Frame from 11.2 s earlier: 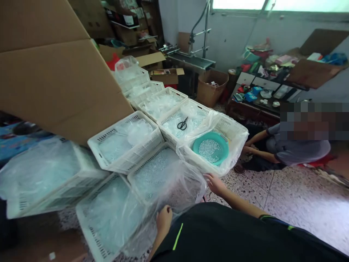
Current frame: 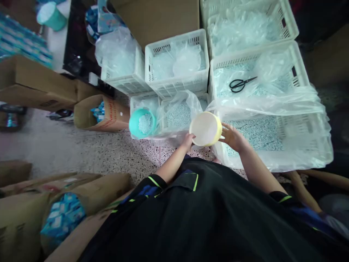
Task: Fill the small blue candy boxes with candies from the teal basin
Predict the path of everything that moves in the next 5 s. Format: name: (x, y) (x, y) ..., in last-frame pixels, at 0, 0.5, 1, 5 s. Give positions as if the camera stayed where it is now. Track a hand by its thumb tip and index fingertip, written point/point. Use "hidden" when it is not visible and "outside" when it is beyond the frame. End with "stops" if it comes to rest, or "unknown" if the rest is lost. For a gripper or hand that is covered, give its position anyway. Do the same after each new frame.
small yellow bowl: (206, 129) (172, 128) (189, 109) (185, 119)
left hand: (197, 136)/(197, 133) (169, 125)/(171, 117) (185, 109)/(189, 106) (178, 117)/(179, 116)
right hand: (223, 129)/(217, 125) (174, 130)/(179, 121) (185, 116)/(187, 108) (191, 114)/(193, 116)

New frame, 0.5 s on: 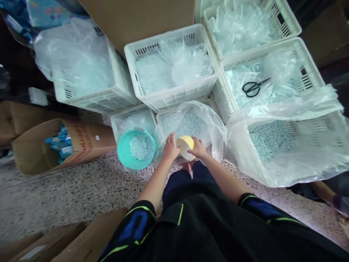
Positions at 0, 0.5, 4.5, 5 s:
small yellow bowl: (185, 147) (193, 117) (189, 129) (195, 128)
left hand: (181, 145)/(180, 134) (189, 118)/(192, 114) (182, 129)/(181, 127) (180, 135)/(183, 131)
right hand: (189, 150)/(190, 137) (189, 127)/(190, 116) (196, 123)/(196, 124) (201, 126)/(201, 126)

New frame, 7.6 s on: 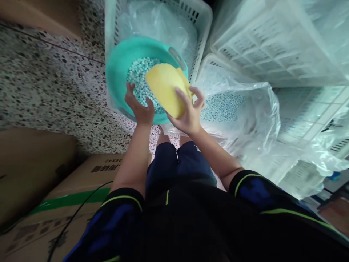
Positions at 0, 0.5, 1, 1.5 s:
teal plastic basin: (143, 79) (159, 69) stops
small yellow bowl: (168, 90) (227, 121) (244, 96) (222, 103)
left hand: (152, 96)/(127, 84) (227, 120)/(242, 112) (245, 94)/(250, 89) (223, 99)/(229, 97)
right hand: (168, 111)/(172, 87) (220, 124)/(227, 114) unknown

